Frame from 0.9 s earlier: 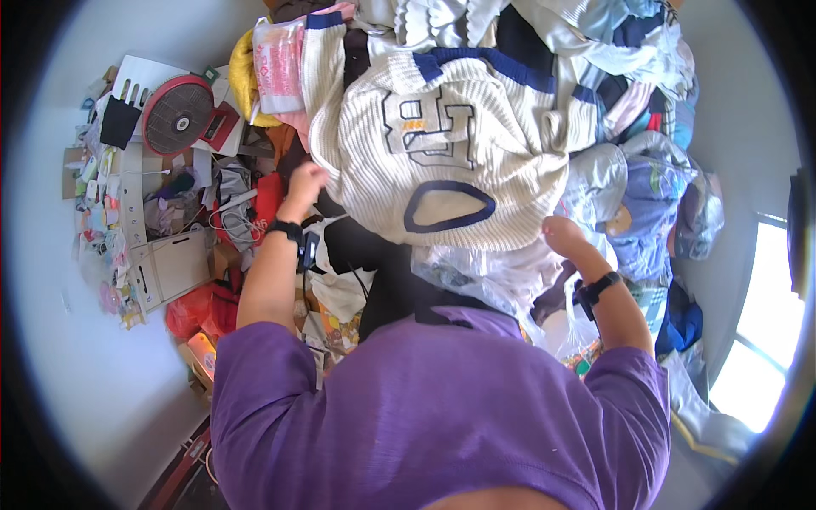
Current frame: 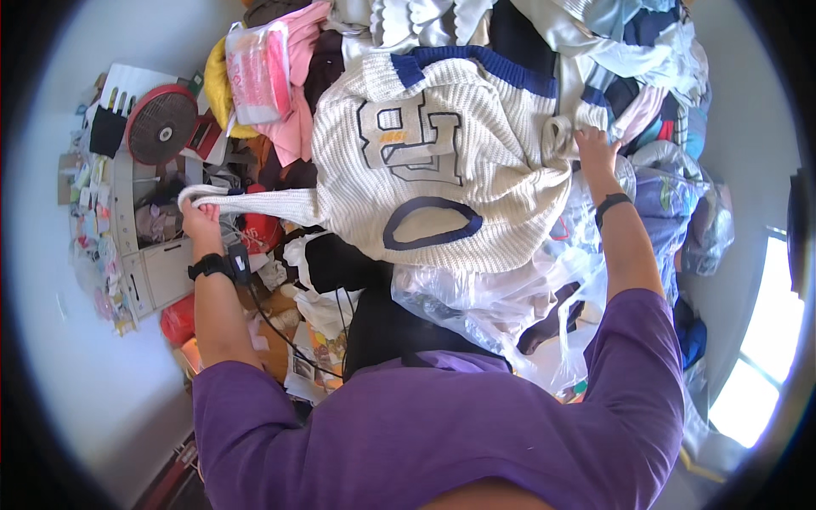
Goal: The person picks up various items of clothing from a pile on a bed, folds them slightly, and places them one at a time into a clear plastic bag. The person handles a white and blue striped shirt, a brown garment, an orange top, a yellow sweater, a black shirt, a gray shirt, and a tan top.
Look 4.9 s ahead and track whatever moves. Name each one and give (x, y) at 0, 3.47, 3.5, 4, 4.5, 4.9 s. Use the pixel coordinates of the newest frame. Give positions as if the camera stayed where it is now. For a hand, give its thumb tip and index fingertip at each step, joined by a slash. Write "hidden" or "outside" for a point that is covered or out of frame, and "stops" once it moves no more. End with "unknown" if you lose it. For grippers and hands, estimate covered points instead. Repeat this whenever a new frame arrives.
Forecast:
white knit sweater with navy trim: (440, 159) (440, 111) (438, 111) (438, 107) (432, 180) (441, 138)
left hand: (185, 195)/(197, 197) (334, 217)/(321, 202) (335, 215)/(322, 200) (336, 215)/(341, 198) (265, 198)/(274, 180) (326, 148)/(325, 152)
right hand: (585, 143)/(583, 131) (576, 159)/(535, 141) (544, 158)/(507, 146) (525, 186)/(533, 176) (606, 209)/(607, 209) (558, 166)/(557, 172)

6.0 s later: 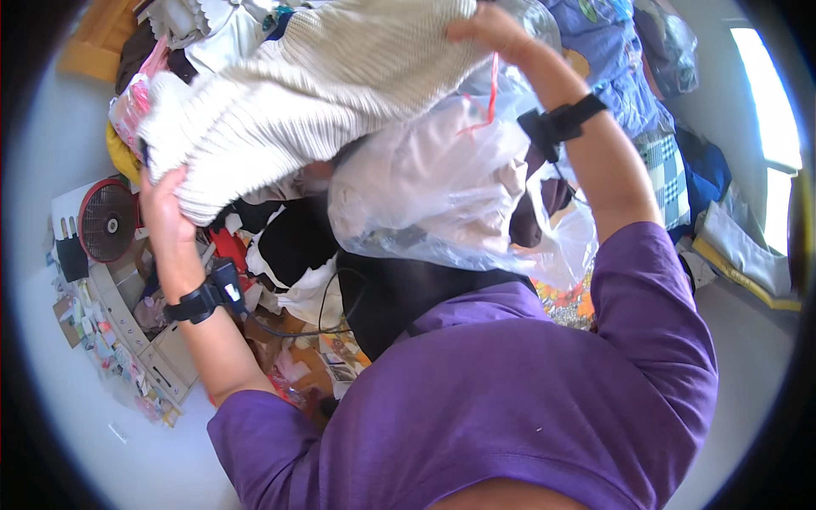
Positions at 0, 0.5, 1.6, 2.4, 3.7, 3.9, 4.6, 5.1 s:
white knit sweater with navy trim: (312, 102) (458, 193) (489, 202) (467, 200) (467, 200) (467, 200) (473, 191) (479, 184)
clear plastic bag: (440, 191) (440, 191) (634, 219) (554, 200) (541, 217) (443, 219) stops
red string: (492, 99) (492, 99) (492, 99) (442, 116) outside outside stops
left hand: (180, 165)/(168, 135) (376, 244)/(355, 198) (590, 245)/(604, 218) (430, 119)/(428, 121) (302, 89)/(299, 82) (357, 218)/(345, 201) (382, 216)/(365, 212) (506, 264)/(502, 249)
right hand: (450, 30)/(453, 25) (532, 254)/(536, 223) (647, 311)/(638, 286) (646, 302)/(643, 288) (661, 257)/(660, 242) (701, 271)/(715, 262) (498, 209)/(488, 189) (496, 205)/(492, 200)

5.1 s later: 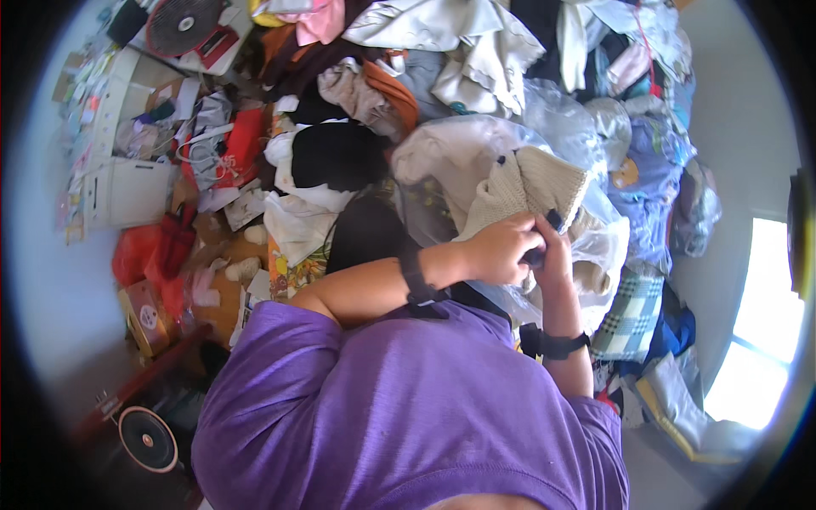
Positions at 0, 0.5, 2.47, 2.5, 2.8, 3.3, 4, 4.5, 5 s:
white knit sweater with navy trim: (523, 204) (556, 243) (530, 220) (526, 217) (530, 203) (504, 218) (577, 169) stops
dark brown ribbed garment: (319, 61) (319, 61) (319, 61) (319, 61) (319, 61) outside outside outside outside
clear plastic bag: (491, 191) (491, 191) (507, 168) (499, 158) (554, 118) stops
left hand: (533, 260)/(535, 246) (499, 235)/(500, 222) (494, 263)/(494, 253) (485, 258)/(485, 252) (363, 36)/(363, 44) (395, 24)/(384, 30) (550, 77)/(555, 52) (470, 29)/(463, 23) outside
right hand: (541, 215)/(536, 213) (595, 260)/(590, 248) (436, 157)/(440, 143) (428, 159)/(431, 144) (429, 157)/(433, 141) (457, 158)/(454, 154) (616, 86)/(574, 88) outside unknown

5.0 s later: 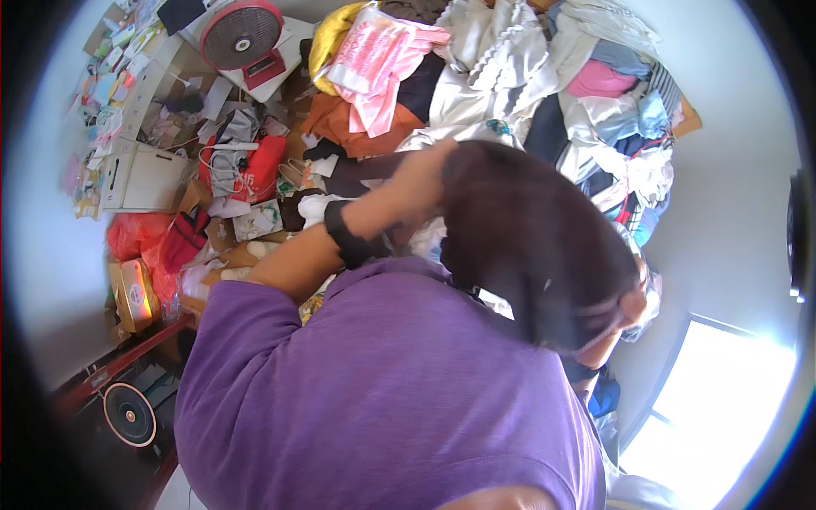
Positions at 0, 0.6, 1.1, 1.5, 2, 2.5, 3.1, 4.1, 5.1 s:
dark brown ribbed garment: (535, 242) (490, 217) (542, 213) (520, 233) (522, 287) (583, 221) (582, 207) (515, 236) (596, 207)
left hand: (461, 171)/(459, 152) (503, 265)/(511, 257) (347, 151)/(334, 144) (356, 157)/(355, 145) (362, 231)/(378, 227) (456, 17)/outside (661, 205)/(674, 202) (554, 249)/(562, 242) (559, 81)/(526, 69)
right hand: (642, 283)/(617, 243) (546, 221)/(530, 210) (641, 248)/(632, 226) (604, 262)/(593, 246) (585, 310)/(579, 299) (665, 266)/(651, 275) (555, 203)/(554, 195) (536, 247)/(554, 212) (697, 263)/(691, 251)

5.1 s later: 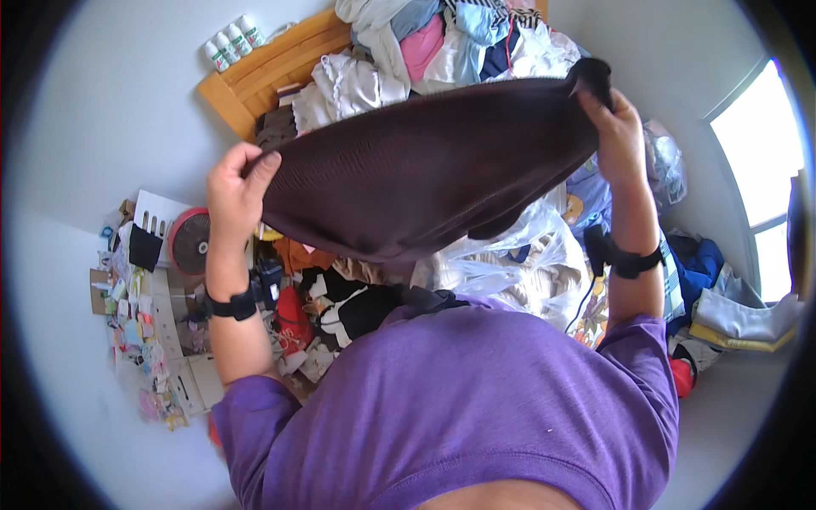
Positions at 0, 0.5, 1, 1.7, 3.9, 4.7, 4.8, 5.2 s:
dark brown ribbed garment: (427, 166) (439, 163) (411, 227) (400, 177) (410, 201) (398, 185) (391, 190) (387, 166)
left hand: (277, 149)/(263, 164) (296, 171)/(289, 153) (221, 307)/(213, 276) (241, 102)/(238, 104) (376, 272)/(377, 275) (420, 248)/(432, 245) (406, 267)/(416, 263) (344, 227)/(347, 225)
right hand: (583, 87)/(574, 84) (614, 19)/(602, 15) (706, 64)/(707, 55) (503, 14)/outside (473, 218)/(476, 213) (458, 219)/(448, 222) (467, 207)/(458, 211) (471, 177)/(470, 183)

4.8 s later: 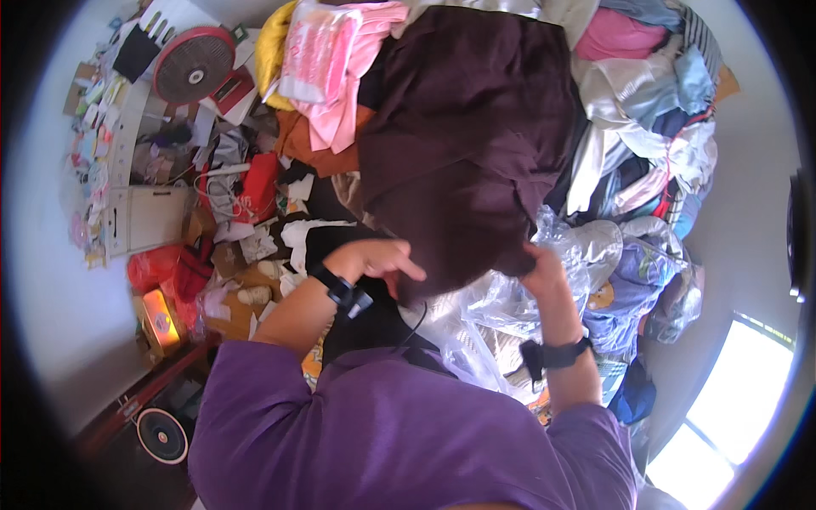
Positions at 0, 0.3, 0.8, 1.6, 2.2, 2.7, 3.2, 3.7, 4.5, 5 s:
dark brown ribbed garment: (465, 147) (475, 110) (476, 112) (451, 189) (443, 179) (470, 194) (508, 250) (520, 317) (558, 345) (525, 338)
clear plastic bag: (485, 325) (485, 325) (485, 325) (485, 325) (485, 325) (485, 325) (485, 325) (485, 325) (576, 369) (564, 342)
left hand: (425, 259)/(437, 256) (380, 149)/(385, 147) (375, 162)/(371, 166) (335, 158)/(343, 166) (378, 182)/(371, 169) (404, 174)/(409, 153) (451, 177)/(457, 144) (527, 298)/(538, 278) (578, 364)/(588, 342) (528, 373)/(530, 361)
right hand: (531, 234)/(517, 226) (550, 194)/(542, 196) (539, 185)/(533, 187) (584, 206)/(576, 202) (517, 205)/(525, 196) (562, 226)/(555, 222) (612, 310)/(608, 290) (540, 384)/(538, 371) (596, 412)/(602, 392) (612, 408)/(608, 391)

